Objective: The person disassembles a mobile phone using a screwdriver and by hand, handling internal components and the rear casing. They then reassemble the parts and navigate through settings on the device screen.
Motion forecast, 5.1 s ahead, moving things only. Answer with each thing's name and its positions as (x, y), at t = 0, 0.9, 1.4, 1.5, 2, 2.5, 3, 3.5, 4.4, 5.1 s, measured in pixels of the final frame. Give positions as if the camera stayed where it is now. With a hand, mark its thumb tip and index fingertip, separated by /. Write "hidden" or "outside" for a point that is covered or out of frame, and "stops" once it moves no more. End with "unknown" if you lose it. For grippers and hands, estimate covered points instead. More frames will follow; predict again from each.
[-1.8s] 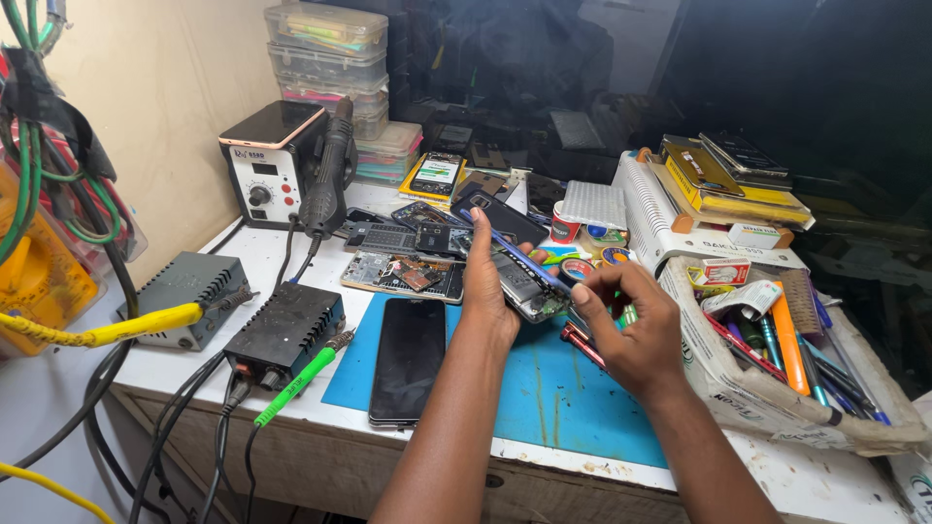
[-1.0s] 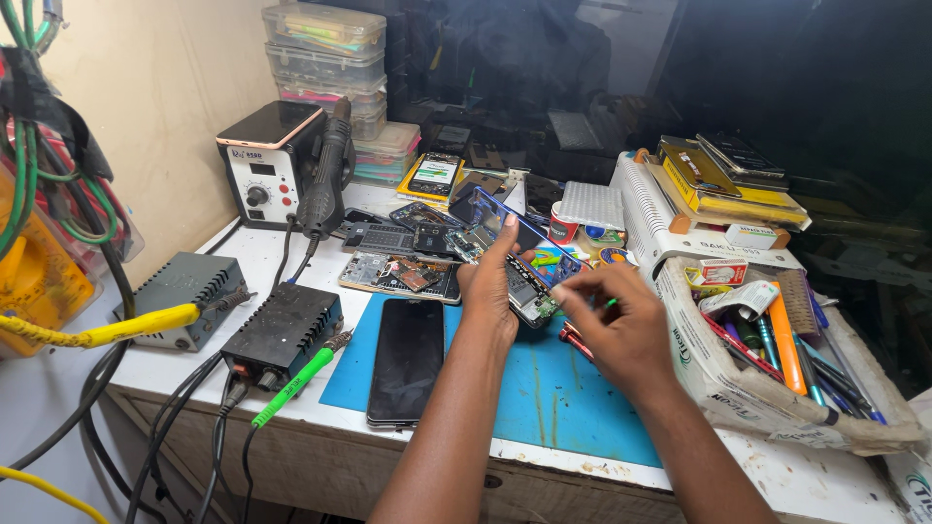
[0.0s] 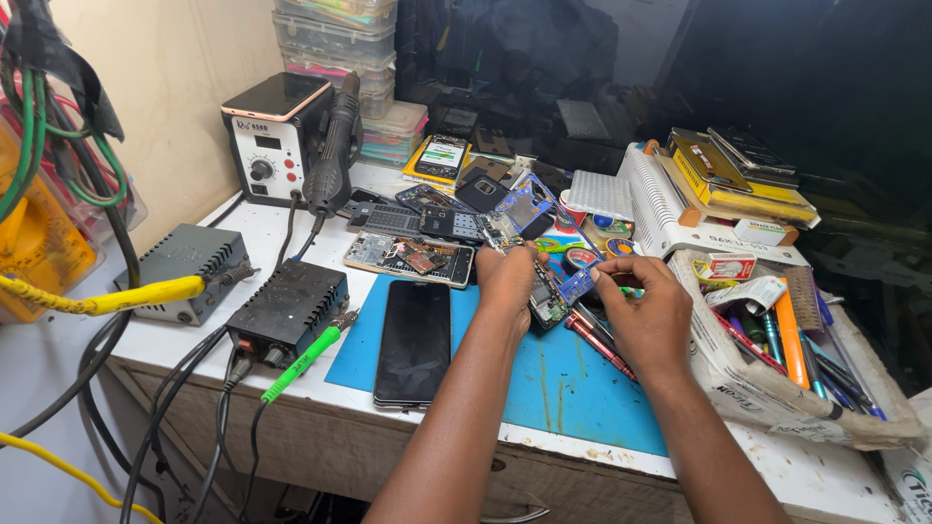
opened smartphone with exposed battery and circuit board: (523, 269) (503, 261) (512, 263) (514, 265) (520, 261) (511, 261) (513, 261) (525, 247) (540, 240) (531, 241)
blue plastic phone rear frame: (550, 237) (526, 226) (540, 232) (542, 232) (550, 229) (534, 230) (542, 229) (557, 224) (571, 224) (564, 223)
left hand: (533, 246)/(535, 234) (510, 236)/(502, 218) (521, 244)/(513, 227) (525, 247)/(517, 231) (537, 248)/(521, 221) (516, 241)/(500, 221) (523, 243)/(509, 218) (536, 240)/(525, 214) (548, 242)/(542, 208) (546, 242)/(537, 211)
right hand: (599, 274)/(603, 268) (571, 317)/(576, 311) (609, 278)/(625, 255) (617, 272)/(616, 255) (602, 273)/(601, 269) (600, 289)/(603, 278) (618, 267)/(618, 268) (600, 275)/(601, 268) stops

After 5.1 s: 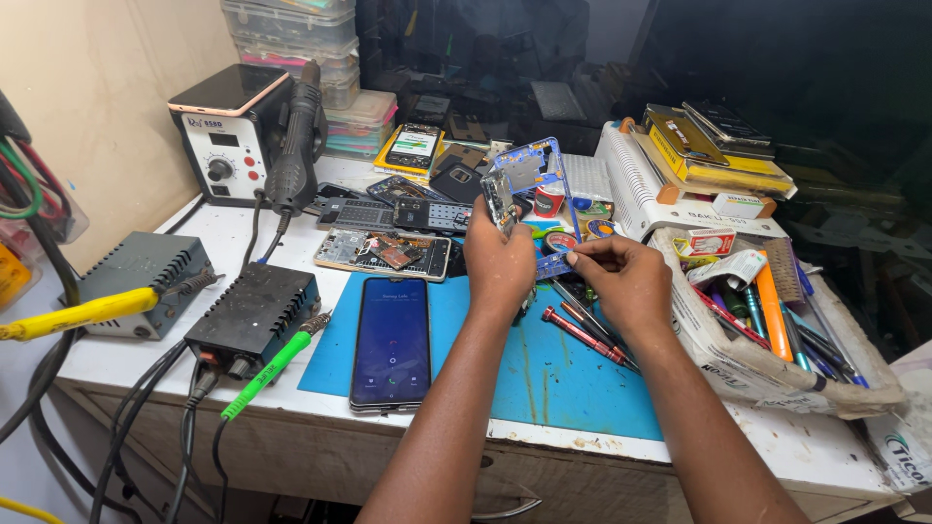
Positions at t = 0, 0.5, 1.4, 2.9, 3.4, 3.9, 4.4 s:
opened smartphone with exposed battery and circuit board: (504, 227) (499, 242) (491, 256) (507, 233) (492, 238) (491, 233) (502, 240)
blue plastic phone rear frame: (537, 207) (533, 210) (489, 237) (532, 223) hidden hidden hidden
left hand: (519, 228)/(508, 196) (517, 229)/(507, 204) (434, 198)/(474, 205) (522, 207)/(464, 206) (502, 213)/(435, 215) (505, 207)/(428, 209) (443, 209)/(471, 202)
right hand: (571, 259)/(578, 252) (570, 255)/(575, 237) (535, 290)/(525, 254) (568, 265)/(565, 247) (562, 266)/(548, 258) (560, 264)/(543, 259) (564, 267)/(555, 257)

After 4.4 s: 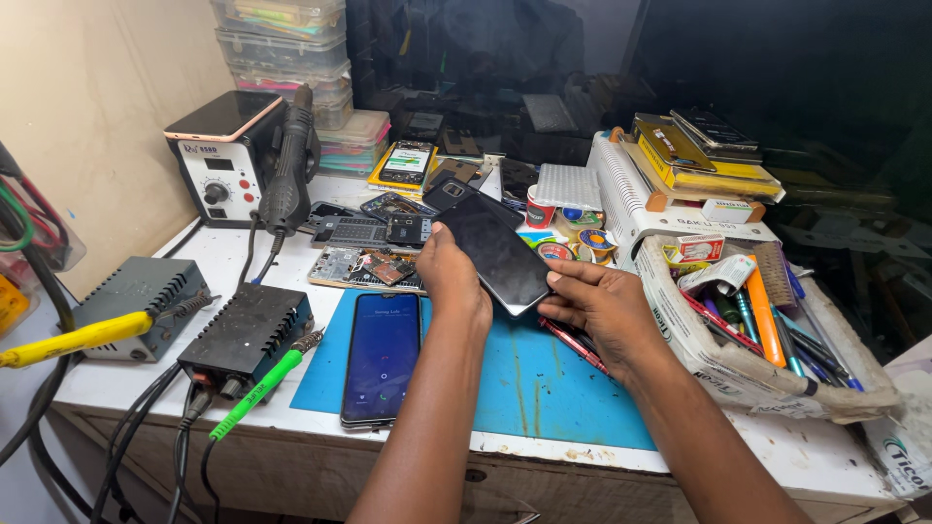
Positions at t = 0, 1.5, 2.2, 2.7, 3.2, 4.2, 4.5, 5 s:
opened smartphone with exposed battery and circuit board: (494, 252) (525, 241) (565, 237) (556, 241) stops
left hand: (435, 223)/(463, 216) (508, 216)/(497, 197) (464, 453)/(397, 387) (459, 457)/(369, 377) (450, 472)/(367, 397) (480, 483)/(403, 386) (480, 480)/(406, 387) (449, 403)/(349, 359)
right hand: (555, 277)/(546, 267) (555, 278)/(547, 273) (589, 262)/(574, 248) stops

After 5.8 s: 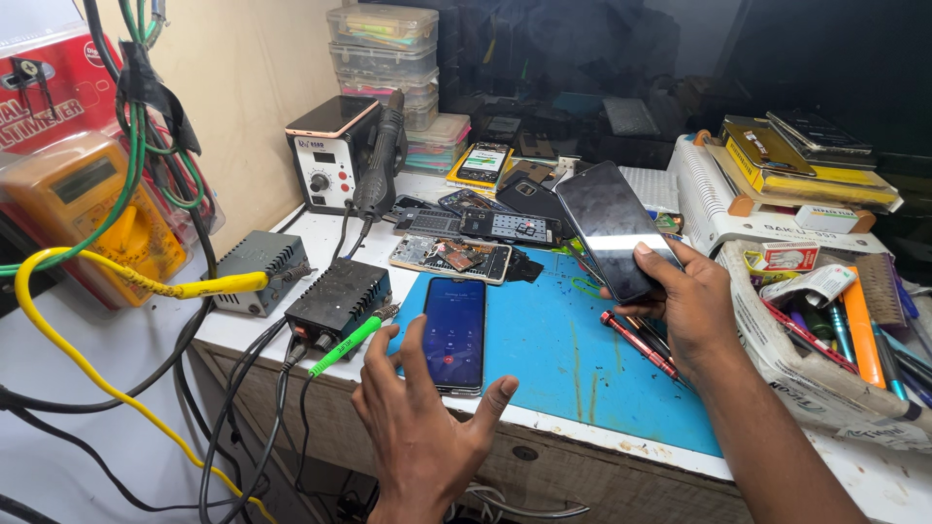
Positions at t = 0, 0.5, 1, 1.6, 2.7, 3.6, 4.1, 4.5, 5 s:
opened smartphone with exposed battery and circuit board: (616, 230) (620, 220) (582, 226) (585, 251) (581, 251) (556, 235) (560, 240) (565, 248) (564, 251)
blue plastic phone rear frame: hidden hidden (586, 225) (590, 240) (591, 246) (557, 230) (563, 232) (570, 238) (569, 241)
left hand: (509, 379)/(415, 320) (655, 210)/(549, 206) (580, 183)/(589, 205) (571, 184)/(589, 202) (573, 190)/(549, 210) (513, 191)/(559, 177) (516, 193)/(559, 197) (523, 195)/(552, 212) (522, 197)/(582, 214)
right hand: (641, 247)/(627, 240) (639, 245)/(627, 235) (600, 274)/(607, 242) (614, 264)/(609, 240) (601, 274)/(603, 238) (572, 296)/(576, 247) (587, 282)/(583, 256) (598, 272)/(593, 250) (594, 275)/(593, 250)

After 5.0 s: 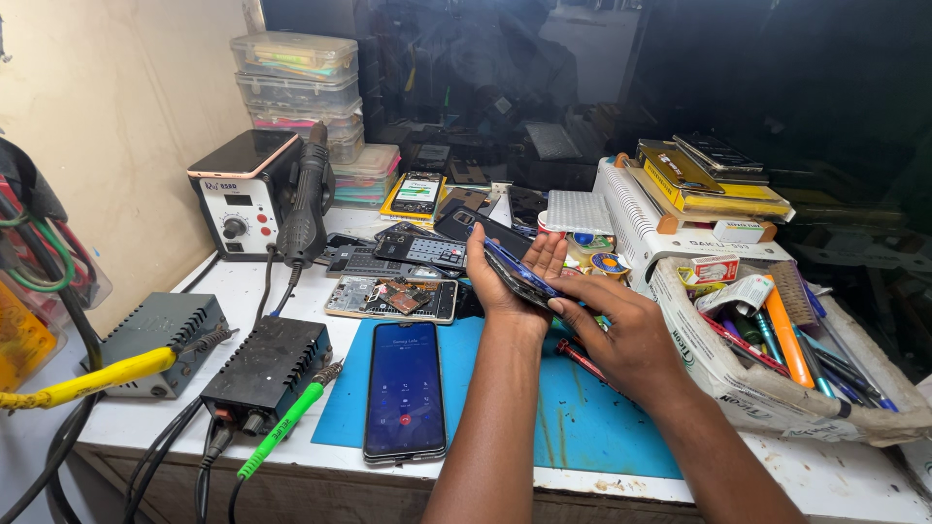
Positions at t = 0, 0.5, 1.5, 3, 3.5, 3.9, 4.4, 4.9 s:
opened smartphone with exposed battery and circuit board: (518, 279) (513, 279) (523, 288) (516, 276) (517, 278) (510, 265) (501, 265) (515, 258)
blue plastic phone rear frame: (524, 271) (517, 275) (527, 284) (519, 272) (531, 252) (561, 224) (604, 201) (581, 300)
left hand: (470, 226)/(532, 239) (467, 226)/(517, 252) (470, 229)/(509, 250) (460, 222)/(502, 238) (461, 227)/(496, 227) (470, 218)/(500, 200) (477, 231)/(513, 201) (485, 232)/(542, 180)
right hand: (557, 308)/(553, 281) (550, 310)/(545, 282) (402, 362)/(398, 376) (550, 302)/(535, 271) (569, 274)/(565, 246) (586, 258)/(580, 230) (606, 248)/(615, 222) (574, 323)/(570, 287)

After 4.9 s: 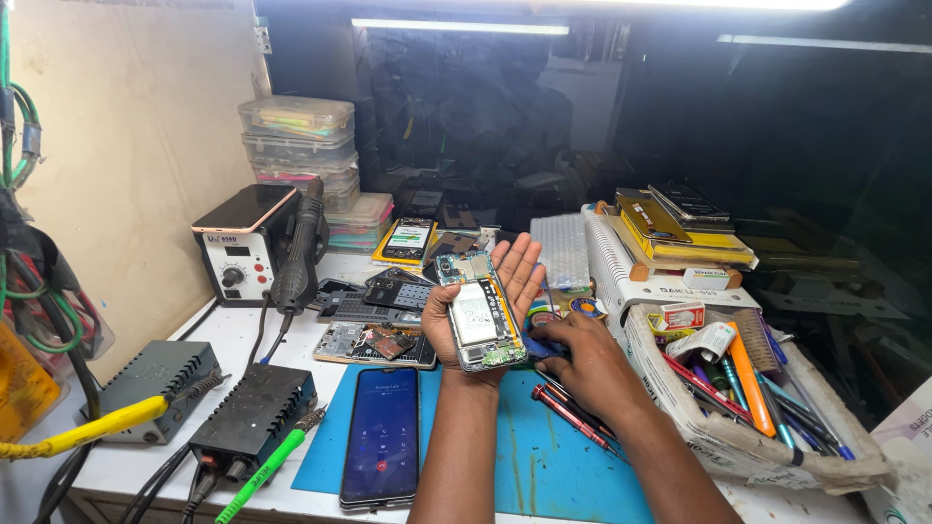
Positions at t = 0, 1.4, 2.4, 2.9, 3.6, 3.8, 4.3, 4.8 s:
opened smartphone with exposed battery and circuit board: (479, 309) (507, 312) (506, 315) (521, 317) (541, 328) stops
left hand: (451, 287)/(506, 237) (488, 289)/(517, 245) (437, 265)/(518, 239) (457, 258)/(540, 246) (502, 255)/(575, 268) (506, 255)/(577, 270) (504, 255)/(581, 271) (486, 253)/(573, 260)
right hand: (538, 367)/(535, 333) (539, 323)/(538, 294) (544, 325)/(539, 294) (559, 303)/(555, 293) (567, 303)/(565, 296) (568, 304)/(568, 299) (569, 301)/(570, 298) (574, 299)/(565, 291)

